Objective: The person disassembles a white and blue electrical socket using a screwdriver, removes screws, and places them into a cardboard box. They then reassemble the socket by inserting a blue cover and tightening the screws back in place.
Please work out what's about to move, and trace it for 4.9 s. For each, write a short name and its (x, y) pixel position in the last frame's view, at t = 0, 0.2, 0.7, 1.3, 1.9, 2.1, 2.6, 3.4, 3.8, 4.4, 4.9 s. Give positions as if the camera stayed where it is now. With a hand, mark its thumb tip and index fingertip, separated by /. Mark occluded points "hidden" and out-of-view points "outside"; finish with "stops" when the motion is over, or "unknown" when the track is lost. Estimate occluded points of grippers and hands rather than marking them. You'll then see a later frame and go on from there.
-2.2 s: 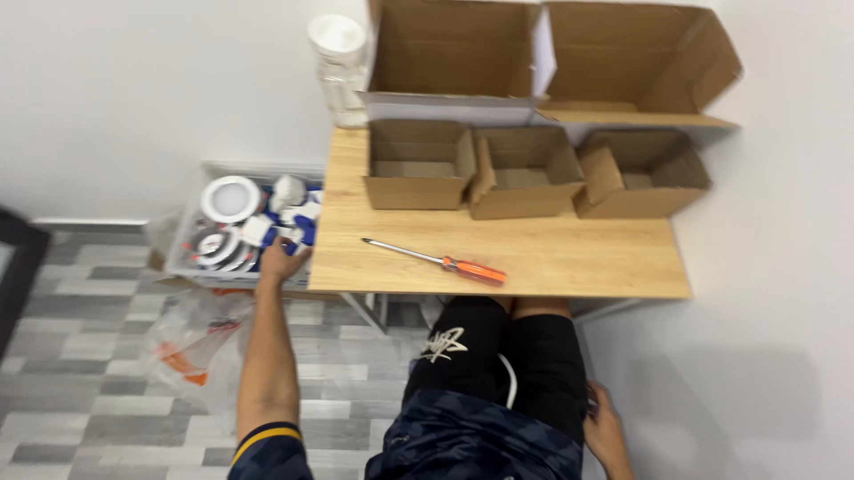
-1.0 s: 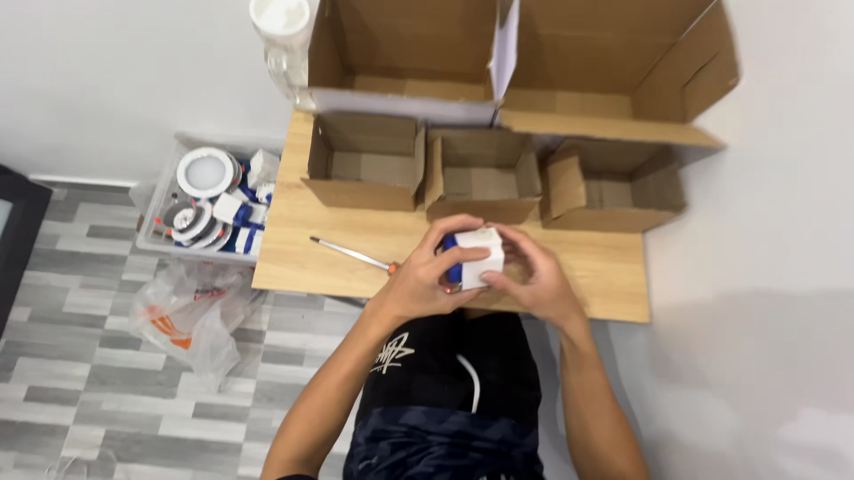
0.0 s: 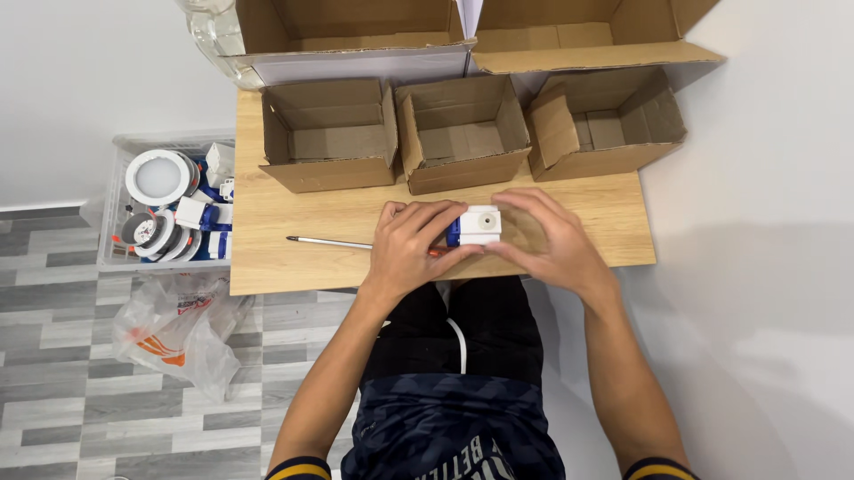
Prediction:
right hand: (488, 247)/(492, 198) (474, 224)/(478, 210) (481, 228)/(474, 220) (480, 234)/(474, 210) (500, 231)/(474, 220) (481, 229)/(475, 213) (490, 238)/(465, 215) (477, 239)/(462, 207) (487, 230)/(473, 225) (486, 230)/(466, 229) (484, 228)/(477, 218)

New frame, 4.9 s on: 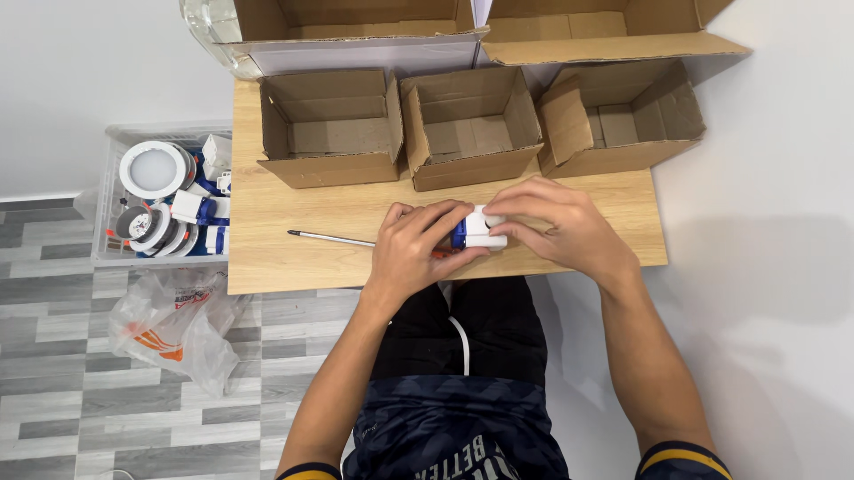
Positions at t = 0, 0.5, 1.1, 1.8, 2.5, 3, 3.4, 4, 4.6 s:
white and blue electrical socket: (479, 229) (481, 228) (481, 229) (477, 229) (477, 229) (465, 235) (417, 245) (424, 236) (425, 237)
orange-handled screwdriver: (371, 244) (371, 244) (371, 244) (390, 256) (527, 327) (552, 326) (566, 292) (561, 286) (556, 278)
small translucent round cap: (491, 217) (495, 159) (476, 145) (453, 127) stops
left hand: (483, 247)/(475, 205) (484, 247)/(474, 206) (484, 247)/(475, 206) (389, 263)/(406, 254) (520, 318)/(514, 314) (475, 255)/(499, 222) (434, 276)/(431, 210) (442, 259)/(444, 218) (443, 259)/(447, 217)
right hand: (492, 228)/(485, 218) (486, 168)/(484, 155) (500, 139)/(481, 110) (495, 309)/(493, 308) (513, 365)/(508, 321) (552, 360)/(551, 305) (570, 324)/(588, 308) (612, 298)/(618, 291) (606, 288)/(612, 276)

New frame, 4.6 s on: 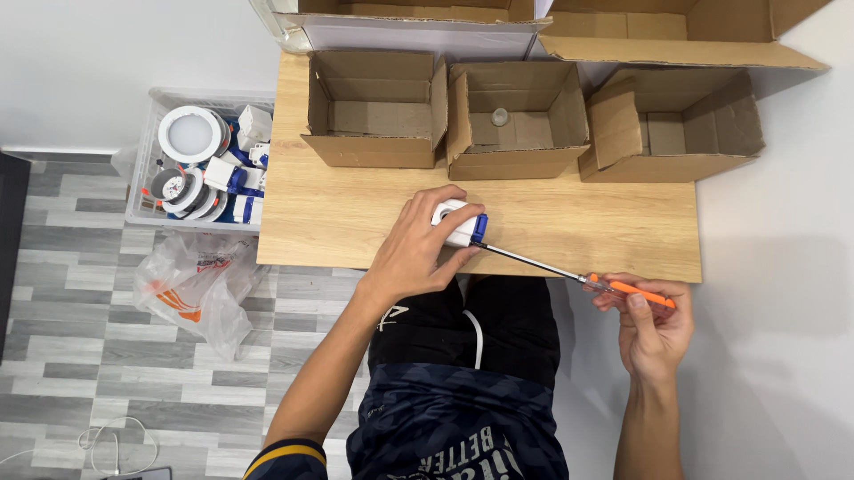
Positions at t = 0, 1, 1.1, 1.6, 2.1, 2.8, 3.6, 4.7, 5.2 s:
orange-handled screwdriver: (587, 280) (590, 270) (587, 270) (585, 263) stops
right hand: (637, 297)/(645, 285) (664, 266)/(637, 275) (665, 265)/(629, 280) (626, 281)/(628, 265) (637, 266)/(622, 252) (613, 288)/(635, 251) (627, 283)/(645, 260) (626, 276)/(633, 250) (639, 279)/(643, 259)

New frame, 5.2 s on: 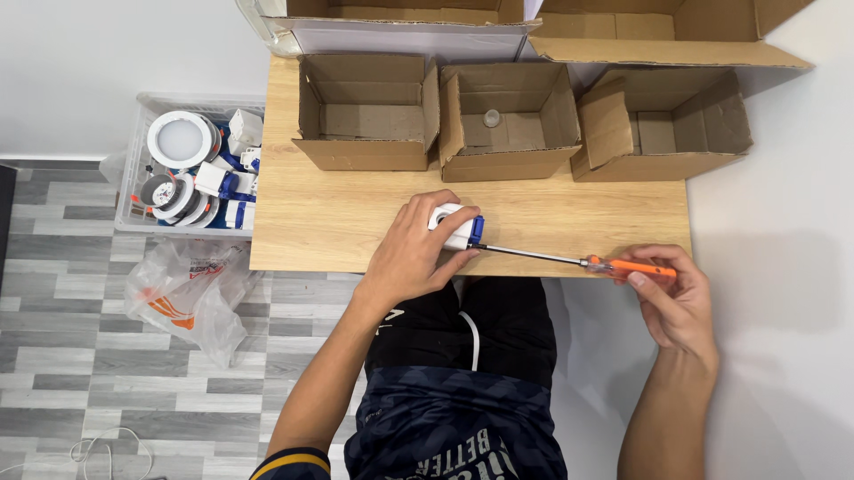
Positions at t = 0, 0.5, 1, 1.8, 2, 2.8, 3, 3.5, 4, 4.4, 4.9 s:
orange-handled screwdriver: (584, 263) (580, 266) (583, 264) (585, 267) (585, 268) (587, 269) (585, 272) (595, 269) (603, 269) (598, 271) (609, 257)
left hand: (478, 249)/(476, 210) (477, 251)/(475, 211) (477, 249)/(476, 210) (476, 252)/(475, 211) (475, 252)/(475, 211) (476, 251)/(474, 211) (475, 252)/(475, 210) (482, 257)/(474, 206) (486, 260)/(482, 234) (492, 255)/(492, 248) (433, 154)/(426, 128)
right hand: (633, 277)/(637, 258) (634, 265)/(620, 271) (633, 284)/(638, 271) (623, 290)/(637, 280) (619, 289)/(631, 261) (621, 298)/(642, 259) (633, 269)/(629, 280) (637, 295)/(655, 284) (640, 292)/(663, 280) (637, 294)/(659, 282) (646, 287)/(662, 273)

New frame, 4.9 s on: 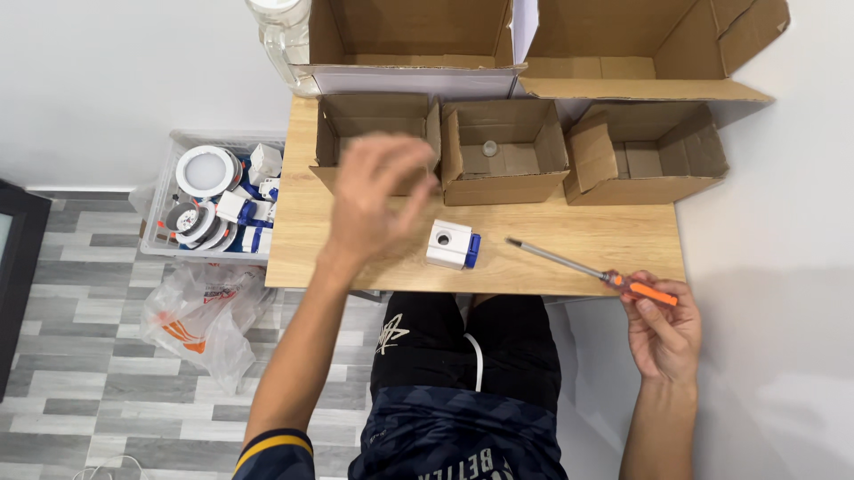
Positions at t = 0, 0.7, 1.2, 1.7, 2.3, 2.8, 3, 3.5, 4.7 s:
white and blue electrical socket: (452, 245) (460, 256) stops
orange-handled screwdriver: (604, 276) (609, 266) (596, 282) (589, 281) (585, 285) (583, 284) (581, 288) (585, 285) (584, 282)
left hand: (434, 177)/(428, 154) (480, 288)/(478, 238) (491, 281)/(486, 248) (490, 280)/(487, 250) (491, 288)/(486, 257) stops
right hand: (641, 305)/(655, 291) (673, 280)/(663, 270) (660, 286)/(651, 280) (652, 284)/(643, 279) (638, 286)/(632, 287) (620, 306)/(634, 302) (633, 275)/(611, 272) (622, 299)/(629, 284) (605, 302)/(620, 268)

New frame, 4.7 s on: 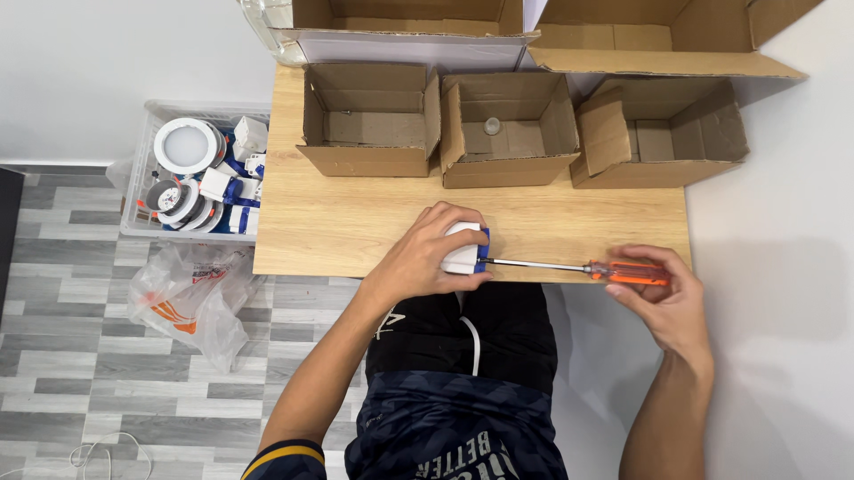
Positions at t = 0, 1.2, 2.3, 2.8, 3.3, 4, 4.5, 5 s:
orange-handled screwdriver: (587, 269) (588, 275) (589, 275) (588, 272) (591, 276) (589, 274) (590, 281) (605, 282)
right hand: (608, 291)/(625, 255) (624, 283)/(625, 271) (643, 277)/(632, 270) (627, 295)/(639, 271) (635, 285)/(635, 272) (633, 279)/(629, 270) (657, 286)/(630, 260) (663, 295)/(652, 284)

